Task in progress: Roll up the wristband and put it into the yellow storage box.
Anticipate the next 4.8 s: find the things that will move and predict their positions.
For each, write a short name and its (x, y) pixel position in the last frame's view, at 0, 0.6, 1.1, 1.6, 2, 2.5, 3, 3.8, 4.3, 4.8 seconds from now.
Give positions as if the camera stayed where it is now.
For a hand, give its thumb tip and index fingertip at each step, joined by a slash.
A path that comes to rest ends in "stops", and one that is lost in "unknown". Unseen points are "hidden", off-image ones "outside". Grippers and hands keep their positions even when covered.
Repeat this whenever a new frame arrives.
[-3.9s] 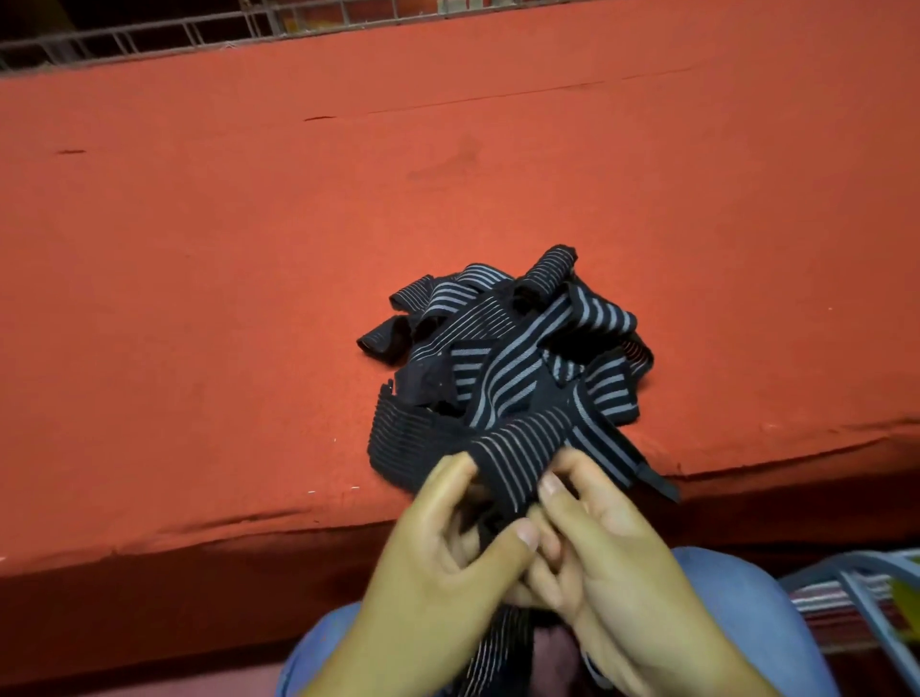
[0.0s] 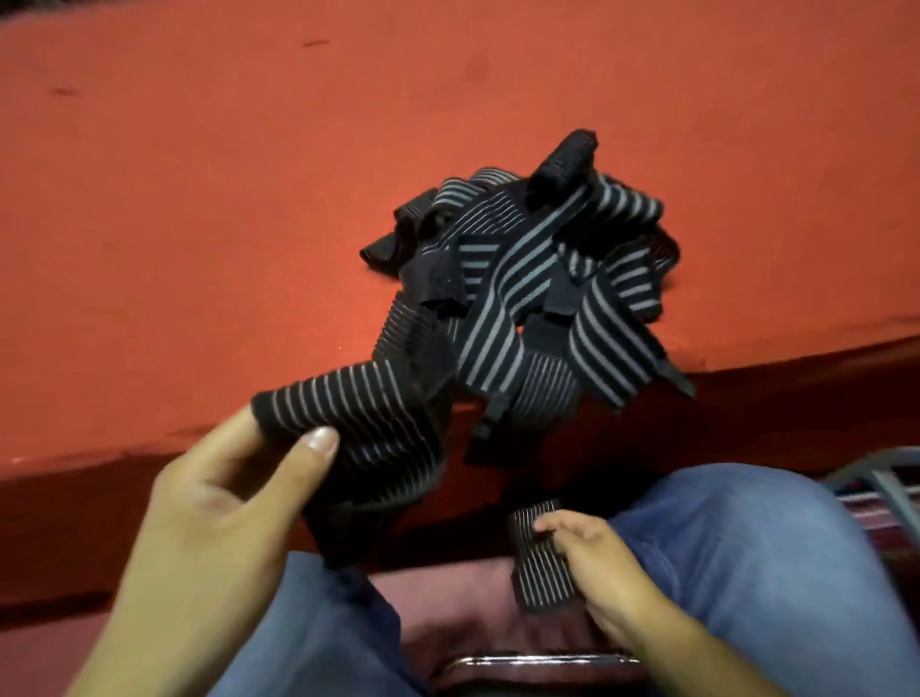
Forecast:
black wristband with thin gray stripes: (377, 438) (420, 542) (530, 552) (560, 522) (544, 527) (582, 514) (539, 541) (434, 473) (383, 459) (421, 486)
left hand: (347, 424)/(364, 373) (377, 541)/(403, 522) (478, 547)/(504, 528) (441, 434)/(438, 401) (423, 425)/(432, 417) (351, 374)/(362, 374) (362, 377)/(355, 376) (364, 367)/(374, 372) (312, 362)/(320, 363) (388, 398)/(396, 354)
right hand: (555, 543)/(528, 537) (616, 643)/(595, 657) (551, 507)/(521, 518) (598, 498)/(564, 498) (610, 527)/(610, 487) (651, 517)/(659, 509) (584, 515)/(548, 502) (415, 394)/(411, 477) (401, 338)/(390, 339) (425, 389)/(405, 379)

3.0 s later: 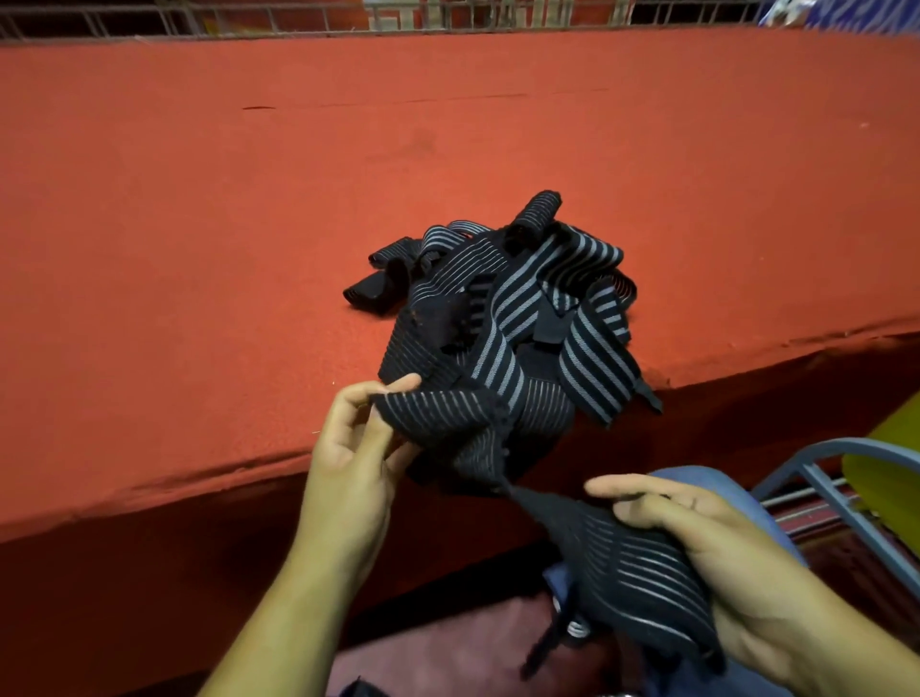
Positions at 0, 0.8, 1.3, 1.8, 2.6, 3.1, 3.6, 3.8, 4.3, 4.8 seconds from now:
black wristband with thin gray stripes: (589, 539) (474, 488) (424, 478) (456, 507) (519, 562) (472, 536) (468, 537) (495, 523) (448, 604) (464, 618)
left hand: (395, 398)/(394, 394) (389, 390)/(402, 394) (360, 378)/(369, 379) (406, 424)/(411, 380) (499, 507)/(521, 435) (445, 438)/(454, 426) (444, 446)/(458, 428) (451, 455)/(471, 436) (487, 496)/(489, 484) (490, 520)/(496, 503)
right hand: (614, 516)/(584, 505) (457, 408)/(446, 497) (425, 360)/(409, 364) (460, 405)/(440, 396) (546, 369)/(519, 401) (504, 470)/(482, 448) (531, 485)/(522, 427) (624, 421)/(573, 422) (518, 475)/(502, 446) (478, 507)/(486, 520)

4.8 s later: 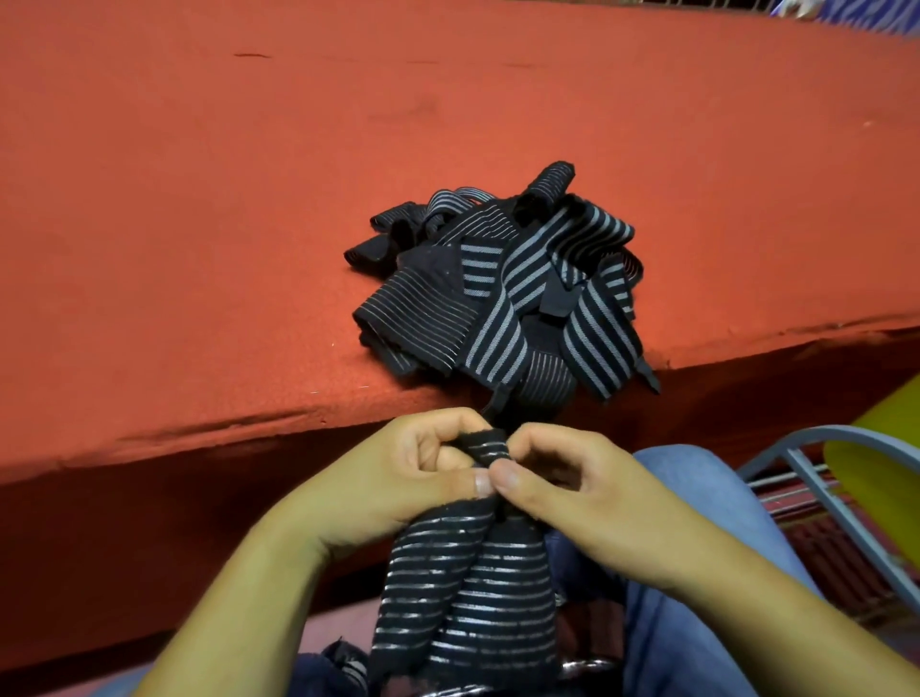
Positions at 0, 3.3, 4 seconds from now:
black wristband with thin gray stripes: (471, 575) (375, 505) (564, 510)
left hand: (501, 482)/(507, 465) (350, 373)/(367, 370) (542, 494)/(571, 442)
right hand: (491, 468)/(494, 483) (434, 548)/(421, 540) (612, 391)/(622, 411)

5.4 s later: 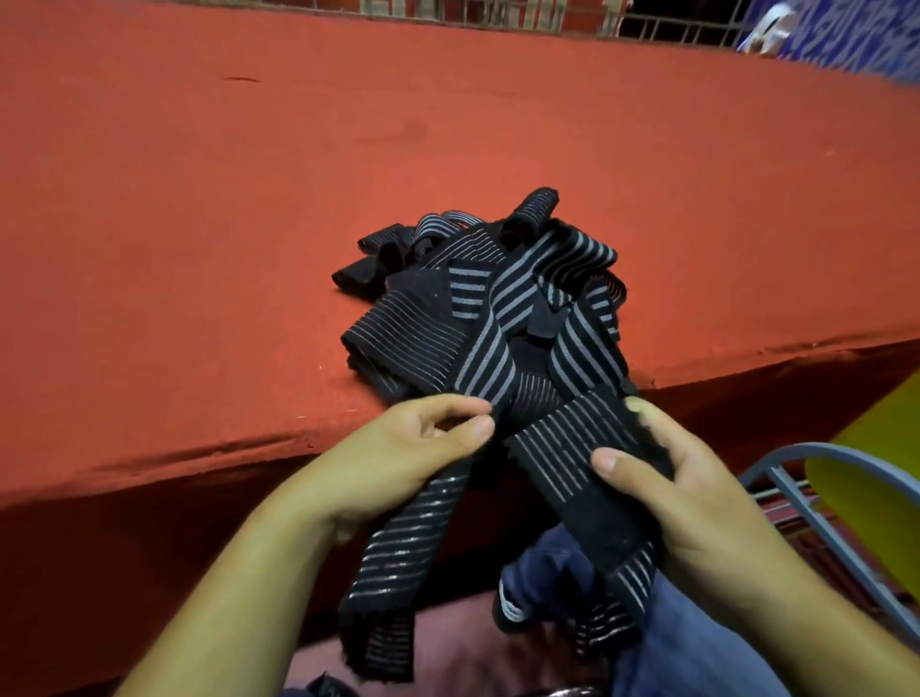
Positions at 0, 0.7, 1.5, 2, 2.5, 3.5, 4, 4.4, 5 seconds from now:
black wristband with thin gray stripes: (582, 481) (495, 522) (520, 494) (519, 460) (515, 479) (568, 471) (566, 460) (544, 463) (551, 493)
left hand: (490, 422)/(503, 410) (504, 392)/(506, 431) (493, 400)/(502, 405) (497, 378)/(502, 382) (504, 389)/(489, 380) (525, 460)/(538, 429) (520, 451)/(523, 412) (508, 423)/(515, 397) (462, 385)/(471, 355)
right hand: (584, 455)/(575, 436) (525, 483)/(503, 445) (549, 463)/(529, 448) (488, 479)/(487, 473) (485, 475)/(475, 433) (558, 432)/(549, 413) (555, 421)/(540, 404) (554, 433)/(543, 409) (593, 418)/(563, 424)

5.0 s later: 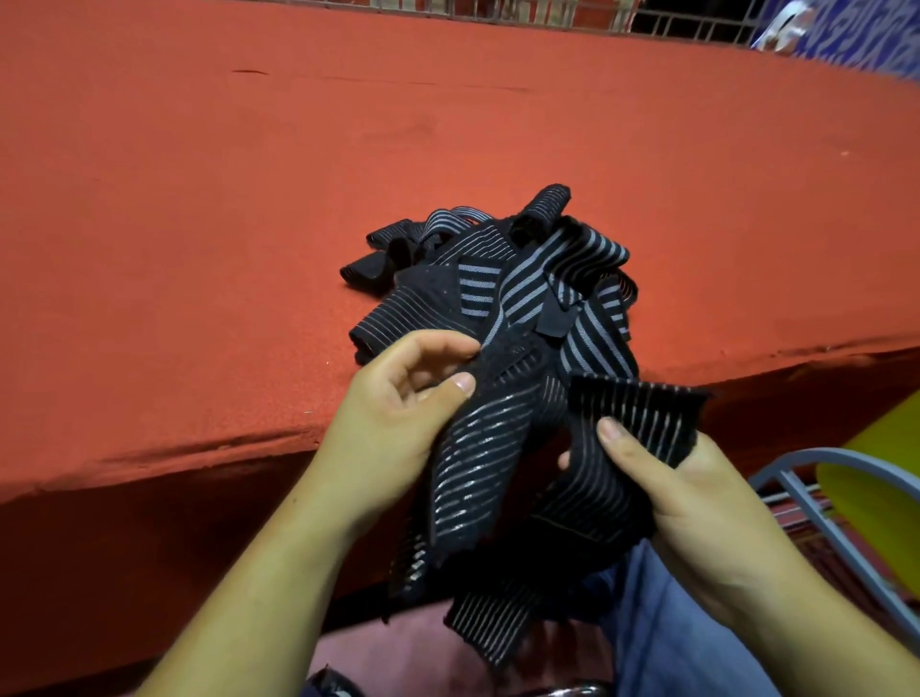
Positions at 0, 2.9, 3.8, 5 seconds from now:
black wristband with thin gray stripes: (561, 496) hidden (578, 496) (533, 477)

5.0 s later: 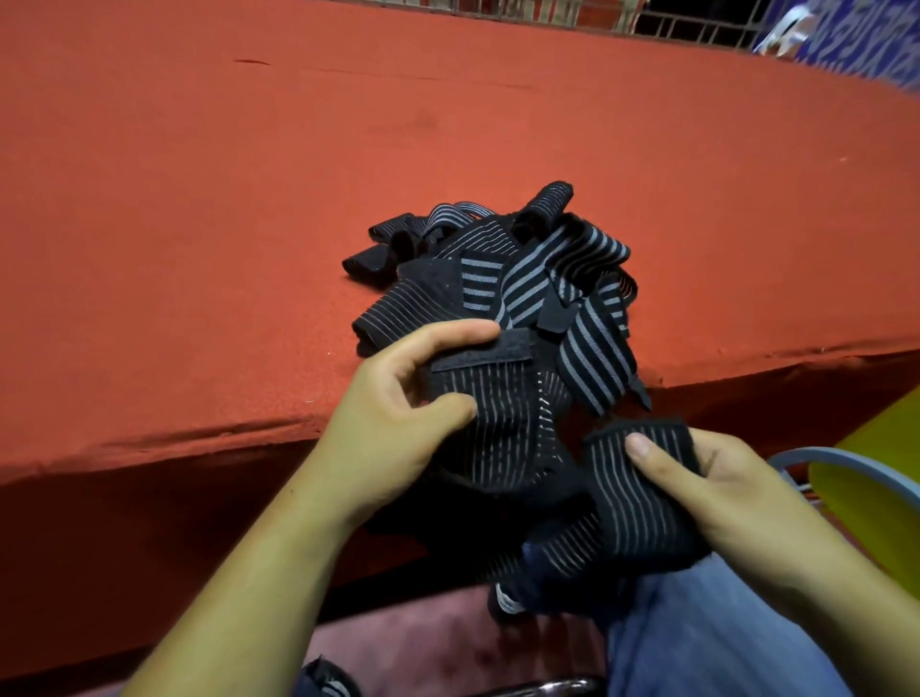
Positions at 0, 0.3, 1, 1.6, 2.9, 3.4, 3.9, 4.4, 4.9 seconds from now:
black wristband with thin gray stripes: (532, 467) (523, 437) (468, 424) (525, 446) (533, 462) (522, 453) (560, 453) (585, 420) (632, 410)
left hand: (462, 409)/(496, 341) (462, 410)/(502, 343) (394, 364)/(421, 289) (462, 367)/(481, 323) (495, 389)/(534, 361) (515, 407)/(534, 384) (522, 458)/(515, 436) (532, 501)/(531, 458) (474, 550)/(458, 560)
right hand: (618, 433)/(600, 453) (606, 421)/(568, 404) (663, 435)/(604, 434) (598, 434)/(583, 460) (560, 374)/(554, 403) (560, 396)/(556, 405) (644, 347)/(611, 371) (676, 325)/(634, 349) (737, 282)/(689, 302)

